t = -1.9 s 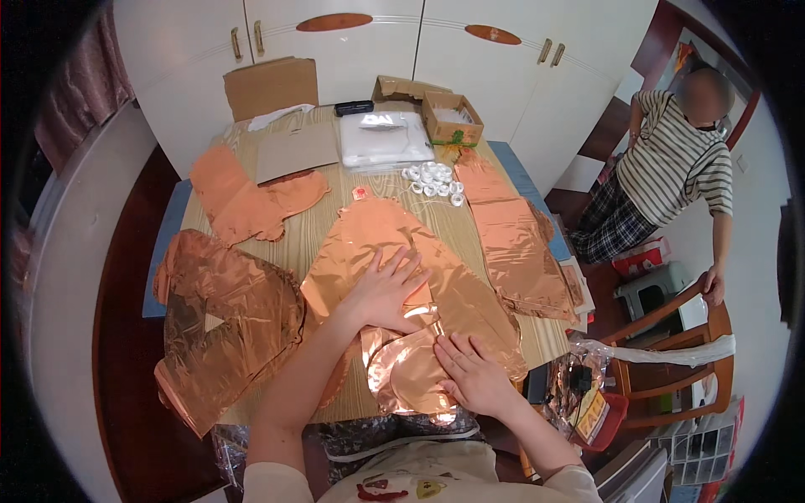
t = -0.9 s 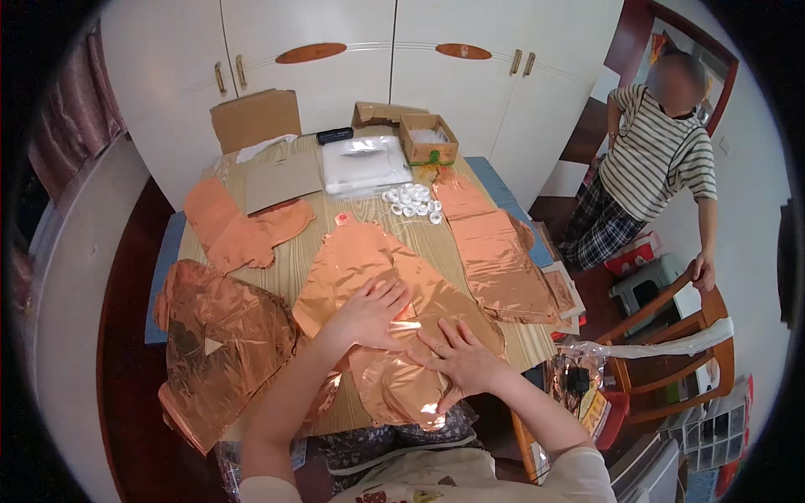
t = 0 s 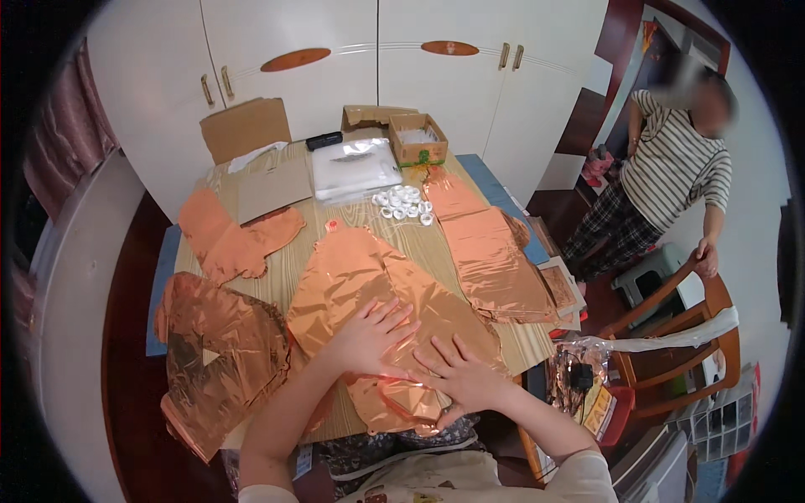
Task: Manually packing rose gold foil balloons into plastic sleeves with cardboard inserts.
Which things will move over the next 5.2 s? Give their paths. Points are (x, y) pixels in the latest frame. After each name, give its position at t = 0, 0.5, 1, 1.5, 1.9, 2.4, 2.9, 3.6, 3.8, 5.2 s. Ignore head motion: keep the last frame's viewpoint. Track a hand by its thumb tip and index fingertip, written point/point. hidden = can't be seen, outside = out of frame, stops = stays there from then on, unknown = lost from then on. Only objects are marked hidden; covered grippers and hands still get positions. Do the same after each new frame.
rose gold foil balloon: (391, 324) (391, 324) (391, 325) (391, 325) (390, 325) (386, 326) (384, 329) (357, 328) (356, 331) (361, 334)
right hand: (437, 425)/(409, 373) (445, 415)/(426, 406) (430, 400)/(422, 373) (447, 413)/(429, 394) (455, 414)/(455, 400) (482, 350)/(496, 320) (490, 344)/(501, 320) (365, 390)/(354, 371) (397, 372)/(384, 352) (433, 357)/(415, 342)

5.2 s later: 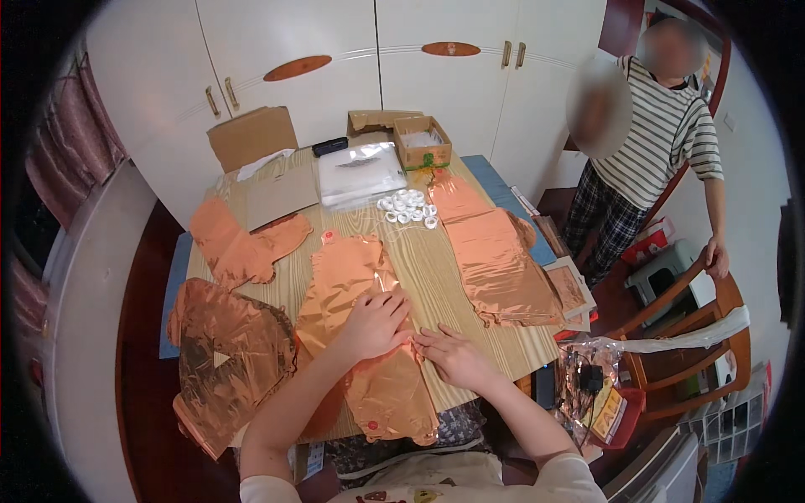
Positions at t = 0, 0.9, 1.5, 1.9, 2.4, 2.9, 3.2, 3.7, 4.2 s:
left hand: (408, 333)/(406, 303) (411, 316)/(392, 264) (409, 317)/(394, 276) (411, 323)/(392, 279) stops
right hand: (436, 359)/(418, 344) (435, 364)/(427, 357) (436, 364)/(428, 357) (436, 366)/(422, 353) (433, 358)/(420, 346) (424, 312)/(405, 301) (411, 282)/(393, 273) (396, 262)/(382, 251) (389, 271)/(384, 252)

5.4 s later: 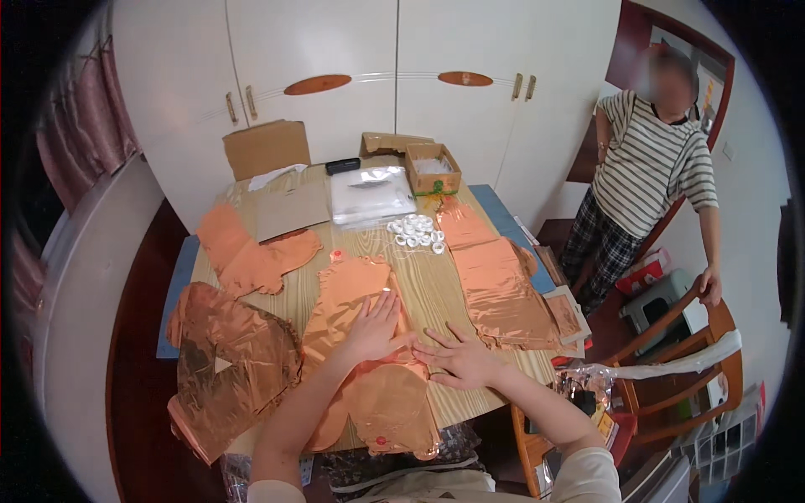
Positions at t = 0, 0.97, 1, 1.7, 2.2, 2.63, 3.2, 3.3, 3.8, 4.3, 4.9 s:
rose gold foil balloon: (367, 357) (367, 354) (368, 353) (372, 353) (373, 369) (390, 362) stops
left hand: (412, 334)/(394, 296) (352, 375)/(335, 327) (353, 374)/(337, 326) (342, 394)/(319, 357) (329, 451)/(342, 454) (407, 431)/(399, 425) (423, 426)/(418, 419) (426, 428)/(421, 419) (367, 357)/(348, 324) (375, 359)/(355, 318) (367, 344)/(335, 300)
right hand: (432, 378)/(415, 351) (394, 313)/(404, 284) (394, 313)/(404, 284) (388, 328)/(398, 287) (396, 344)/(402, 298) (397, 338)/(401, 299) (393, 361)/(388, 336) (390, 359)/(388, 336) (396, 357)/(381, 348) (397, 364)/(390, 356) (394, 317)/(388, 304)

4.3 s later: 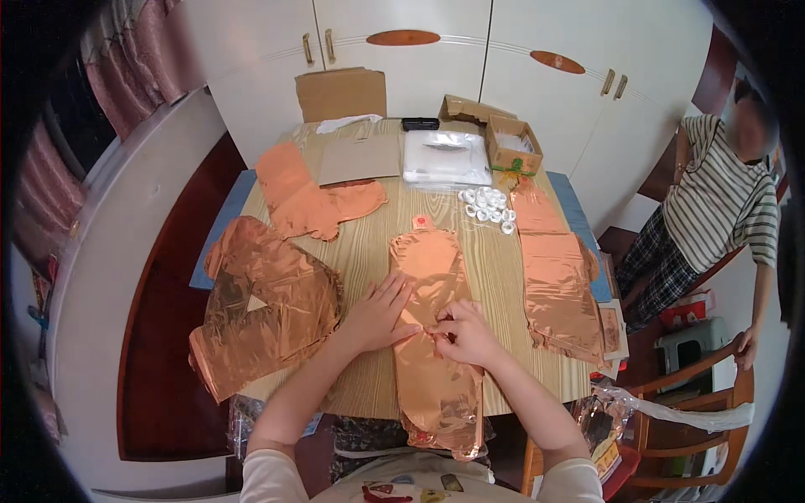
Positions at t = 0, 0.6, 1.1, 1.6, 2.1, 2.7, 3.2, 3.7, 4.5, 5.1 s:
left hand: (416, 330)/(406, 282) (412, 312)/(388, 260) unknown
right hand: (438, 340)/(433, 330) (447, 291)/(443, 275) (452, 261)/(458, 239) (450, 260)/(456, 237) (440, 373)/(420, 350) (439, 371)/(426, 353) (441, 369)/(428, 355) (441, 370)/(428, 355) (415, 396)/(394, 378) (447, 340)/(443, 308)

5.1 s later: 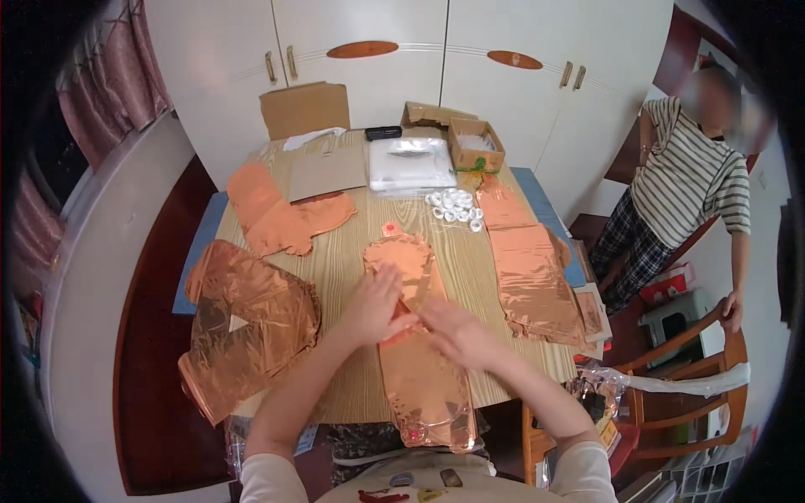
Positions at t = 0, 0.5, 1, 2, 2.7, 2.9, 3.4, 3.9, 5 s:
rose gold foil balloon: (418, 340) (421, 337) (420, 338) (421, 339) (420, 338) (418, 340) (418, 338) (419, 340) (415, 314)
left hand: (416, 321)/(397, 270) (423, 339)/(406, 286) (422, 338)/(417, 292) (422, 338)/(416, 293) (446, 307)/(440, 275) (442, 283)/(432, 253) (416, 284)/(397, 253) (419, 285)/(405, 252) (322, 195)/(321, 192)
right hand: (430, 340)/(423, 309) (430, 316)/(427, 290) (431, 314)/(425, 287) (458, 350)/(444, 323) (461, 368)/(450, 344) (459, 368)/(448, 344) (461, 367)/(452, 342) (463, 367)/(452, 340) (464, 381)/(454, 352)

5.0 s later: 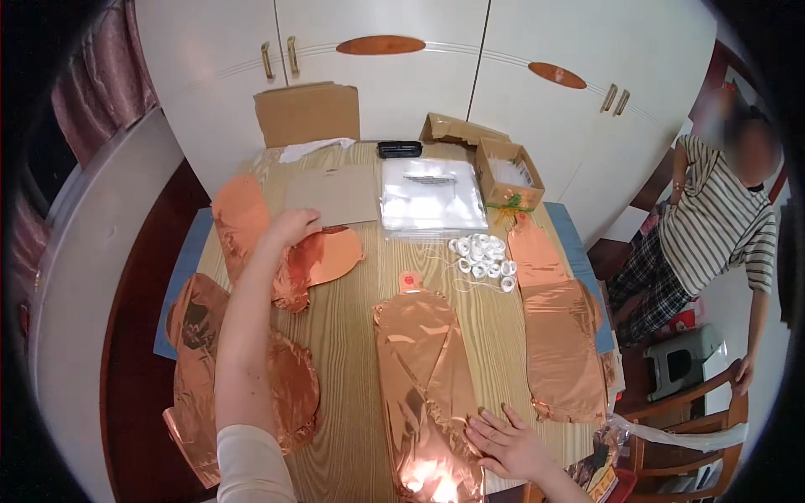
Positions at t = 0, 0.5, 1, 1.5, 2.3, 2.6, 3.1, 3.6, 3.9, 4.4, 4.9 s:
rose gold foil balloon: (426, 390) (428, 408) (434, 451) (429, 445) (432, 462) (435, 464) (436, 468) (433, 471) stops
gray cardboard insert: (331, 197) (372, 240) (440, 430) (434, 411) (433, 433) (437, 438) (439, 442) (436, 443) (435, 441) (435, 438) (437, 447)
left hand: (319, 226)/(317, 221) (331, 270)/(332, 265) (413, 443)/(424, 428) (390, 434)/(409, 417) (392, 455)/(413, 440) unknown
right hand: (475, 461)/(467, 431) (477, 453)/(472, 421) (487, 448)/(483, 425) (477, 488)/(459, 472) (478, 502)/(460, 483) (476, 489)/(473, 438) (475, 489)/(473, 442) (478, 487)/(469, 455) (478, 488)/(464, 467) (477, 488)/(468, 470) (473, 472)/(472, 458)

